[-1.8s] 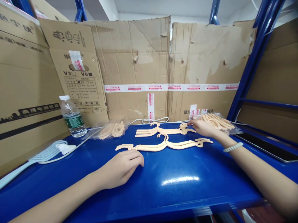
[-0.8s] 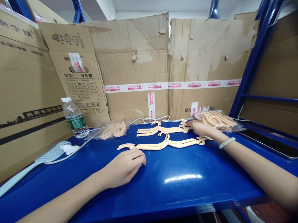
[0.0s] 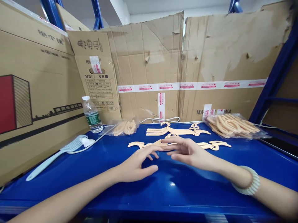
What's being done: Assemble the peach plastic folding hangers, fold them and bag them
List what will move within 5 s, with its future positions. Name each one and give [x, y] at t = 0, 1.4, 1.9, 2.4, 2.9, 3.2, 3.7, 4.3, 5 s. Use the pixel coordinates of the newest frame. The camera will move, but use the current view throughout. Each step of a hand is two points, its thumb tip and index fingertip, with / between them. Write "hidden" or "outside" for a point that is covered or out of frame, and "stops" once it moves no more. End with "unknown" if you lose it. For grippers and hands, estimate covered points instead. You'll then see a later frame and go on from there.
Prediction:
peach plastic hanger body: [169, 131] [170, 130] [171, 121] [175, 124] [175, 129] [174, 131] [173, 135] [167, 132] [175, 117]
peach hanger end piece: [159, 144] [137, 132] [133, 133] [130, 131] [132, 131] [134, 132] [133, 134] [128, 135] [132, 122]
left hand: [156, 168]/[165, 152] [147, 138]/[144, 142] [146, 138]/[140, 139] [142, 135]/[140, 136] [143, 138]/[140, 139] [143, 139]/[141, 139] [143, 142]/[139, 141] [141, 143]/[136, 141] [149, 147]/[147, 149]
right hand: [171, 158]/[161, 141] [188, 133]/[187, 134] [192, 128]/[195, 129] [192, 135]/[193, 133] [193, 136]/[195, 134] [193, 137]/[194, 135] [191, 142]/[193, 138] [189, 145]/[189, 146] [194, 136]/[194, 137]

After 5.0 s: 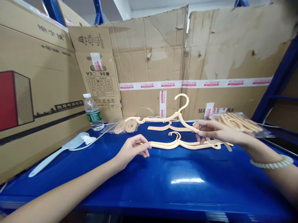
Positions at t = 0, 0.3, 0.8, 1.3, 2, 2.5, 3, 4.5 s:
peach plastic hanger body: [178, 115] [178, 130] [179, 152] [181, 147] [180, 144] stops
peach hanger end piece: [135, 119] [145, 150] hidden hidden [145, 145] [146, 144] [146, 144] hidden
left hand: [152, 145]/[149, 147] [151, 155]/[154, 150] [149, 152]/[153, 155] [148, 151]/[151, 151] [147, 147]/[151, 141] [147, 146]/[150, 143] [147, 145]/[150, 143] [150, 151]/[157, 147]
right hand: [197, 135]/[197, 136] [205, 146]/[203, 145] [210, 154]/[208, 153] [209, 151]/[208, 149] [206, 147]/[201, 141] [220, 148]/[208, 136] [218, 152]/[211, 142] [207, 128]/[204, 128]

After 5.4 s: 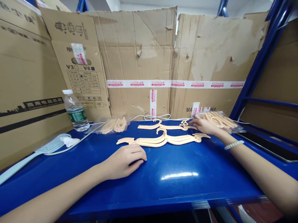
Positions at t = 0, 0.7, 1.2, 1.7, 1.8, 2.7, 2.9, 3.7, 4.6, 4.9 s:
peach plastic hanger body: [160, 126] [160, 126] [160, 126] [160, 126] [160, 126] [160, 126] [160, 126] [161, 117] [172, 126] [175, 129]
peach hanger end piece: [184, 126] [185, 124] [187, 123] [189, 122] [189, 122] [142, 140] [144, 141] [117, 124] [123, 130] [126, 132]
left hand: [142, 160]/[147, 163] [141, 160]/[147, 163] [142, 159]/[148, 162] [142, 158]/[148, 162] [142, 159]/[148, 162] [157, 143]/[157, 143] [152, 140]/[150, 146] [135, 126]/[130, 128] [135, 136]/[132, 135] [137, 137]/[133, 137]
right hand: [194, 124]/[188, 124] [185, 121]/[185, 122] [184, 123]/[188, 123] [188, 125]/[192, 126] [188, 124]/[192, 125] [156, 140]/[160, 137] [155, 139]/[158, 139] [177, 124]/[177, 124] [182, 132]/[181, 132] [183, 134]/[181, 133]

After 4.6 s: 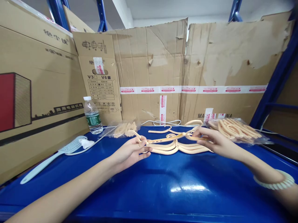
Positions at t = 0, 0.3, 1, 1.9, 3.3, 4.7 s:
peach plastic hanger body: [185, 134] [188, 136] [179, 143] [180, 129] [180, 150] [180, 147]
peach hanger end piece: [138, 136] [140, 138] [134, 138] [135, 138] [140, 151] [142, 145]
left hand: [148, 142]/[144, 141] [149, 143]/[145, 143] [144, 151]/[141, 148] [157, 152]/[154, 162] [156, 168]/[157, 167] [156, 166]/[156, 160]
right hand: [196, 141]/[195, 140] [197, 143]/[195, 141] [194, 150]/[190, 149] [197, 146]/[192, 142] [201, 154]/[205, 152] [197, 149]/[191, 141]

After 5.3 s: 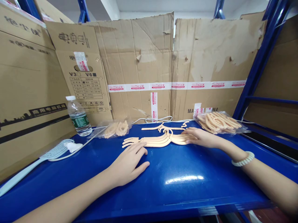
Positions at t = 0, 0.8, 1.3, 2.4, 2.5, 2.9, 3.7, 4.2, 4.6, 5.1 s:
peach hanger end piece: [185, 128] [185, 128] [185, 128] [185, 128] [185, 128] [185, 128] [184, 125] [184, 121] [177, 120] [142, 148]
left hand: [148, 163]/[147, 157] [148, 163]/[149, 158] [147, 165]/[150, 162] [147, 161]/[146, 158] [147, 162]/[147, 159] [149, 163]/[149, 161] [151, 165]/[152, 164] [151, 165]/[153, 165] [154, 166]/[157, 162] [150, 147]/[148, 150]
right hand: [186, 141]/[181, 135] [191, 123]/[191, 124] [194, 143]/[196, 146] [192, 145]/[190, 147] [191, 144]/[191, 146] [191, 131]/[193, 134] [185, 126]/[180, 126] [183, 121]/[182, 122] [179, 120]/[180, 118] [157, 161]/[151, 157]

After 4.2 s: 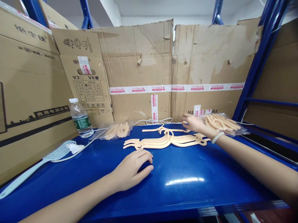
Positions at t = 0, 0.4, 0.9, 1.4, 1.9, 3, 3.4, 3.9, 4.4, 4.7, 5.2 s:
peach plastic hanger body: [163, 128] [163, 128] [163, 128] [163, 128] [163, 123] [170, 125] [170, 128] [170, 132] [167, 133] [164, 129] [168, 124]
peach hanger end piece: [184, 123] [176, 123] [144, 149] [133, 141] [128, 138] [123, 136] [127, 138] [129, 138] [125, 139] [122, 138] [127, 139]
left hand: [152, 166]/[153, 166] [155, 167]/[157, 163] [150, 149]/[149, 152] [143, 141]/[140, 145] [137, 139]/[133, 144] [137, 137]/[134, 140] [139, 139]/[134, 142] [139, 140]/[134, 143] [138, 142]/[131, 144] [135, 141]/[130, 142] [149, 156]/[148, 161]
right hand: [183, 122]/[182, 124] [179, 122]/[179, 120] [157, 162]/[151, 158] [179, 130]/[177, 131] [182, 125]/[181, 127] [187, 135]/[186, 134] [187, 136]/[186, 134] [187, 135]/[186, 134] [185, 138]/[185, 138] [184, 141]/[183, 139] [189, 139]/[188, 137]

